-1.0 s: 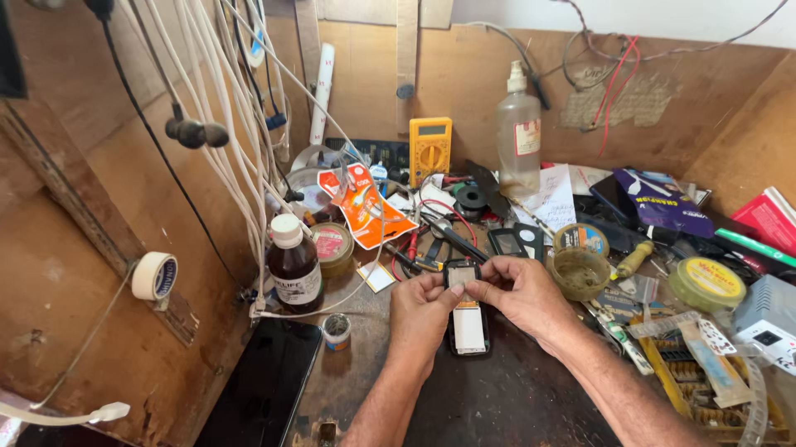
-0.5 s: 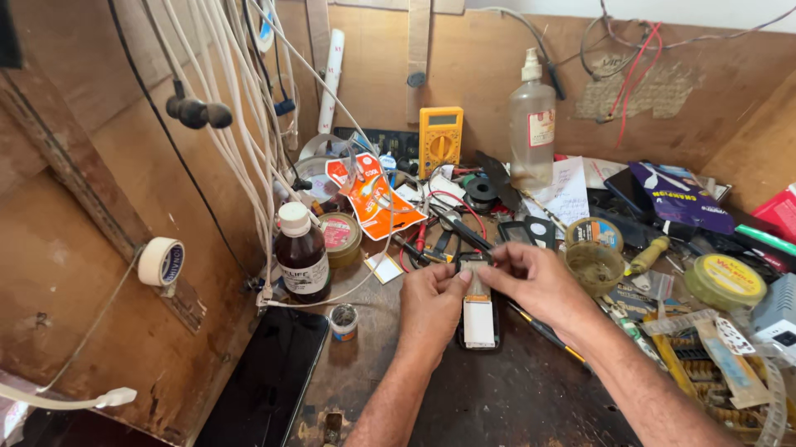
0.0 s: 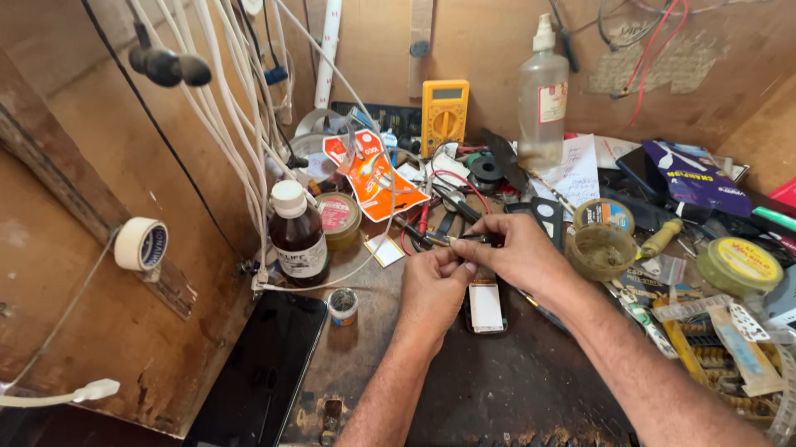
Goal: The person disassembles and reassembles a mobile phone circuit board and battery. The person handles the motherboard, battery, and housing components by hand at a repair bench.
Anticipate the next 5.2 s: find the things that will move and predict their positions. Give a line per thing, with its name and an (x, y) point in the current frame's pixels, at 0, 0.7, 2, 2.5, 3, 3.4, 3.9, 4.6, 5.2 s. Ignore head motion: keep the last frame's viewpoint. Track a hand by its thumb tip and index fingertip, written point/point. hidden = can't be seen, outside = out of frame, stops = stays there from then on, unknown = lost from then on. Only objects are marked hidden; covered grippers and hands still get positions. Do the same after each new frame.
opened mobile phone with circuit board and screen: (484, 291) (480, 289) (480, 282) (479, 286) (480, 287) (483, 290) (480, 289) (476, 277) (468, 311)
left hand: (475, 265)/(481, 262) (473, 265)/(481, 255) (471, 256)/(480, 256) (464, 258)/(477, 257) (466, 259)/(479, 260) (460, 252)/(480, 263) (473, 263)/(480, 260) (460, 256)/(460, 251) (432, 311)/(426, 263)
right hand: (459, 249)/(466, 250) (483, 264)/(494, 268) (527, 310)/(534, 289) (486, 338)/(489, 303) (498, 304)/(501, 281) (490, 261)/(492, 246) (491, 255)/(498, 225) (469, 319)/(504, 286) (485, 350)/(496, 309)

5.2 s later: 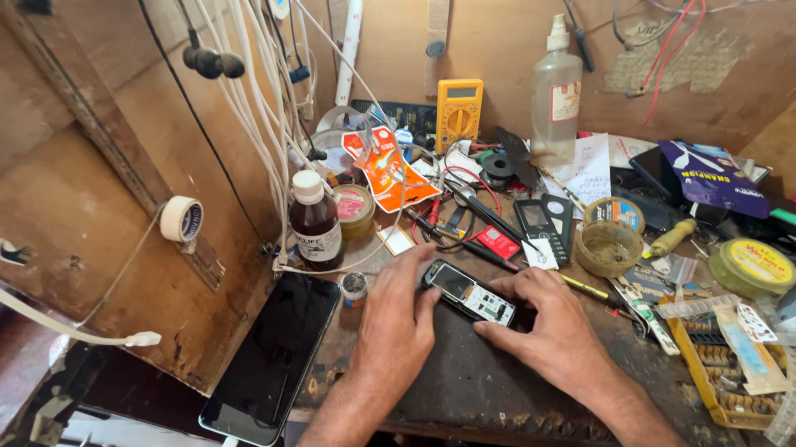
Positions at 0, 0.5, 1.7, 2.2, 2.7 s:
black phone front housing with keypad: (539, 228) (539, 228) (558, 228) (558, 222) (540, 193)
left hand: (433, 289)/(428, 244) (450, 291)/(462, 240) (551, 213)/(523, 193) (558, 196)/(523, 182) (526, 171)/(506, 172)
right hand: (484, 330)/(498, 292) (491, 315)/(494, 282) (559, 296)/(573, 292) (559, 297)/(572, 291) (571, 279)/(586, 270)

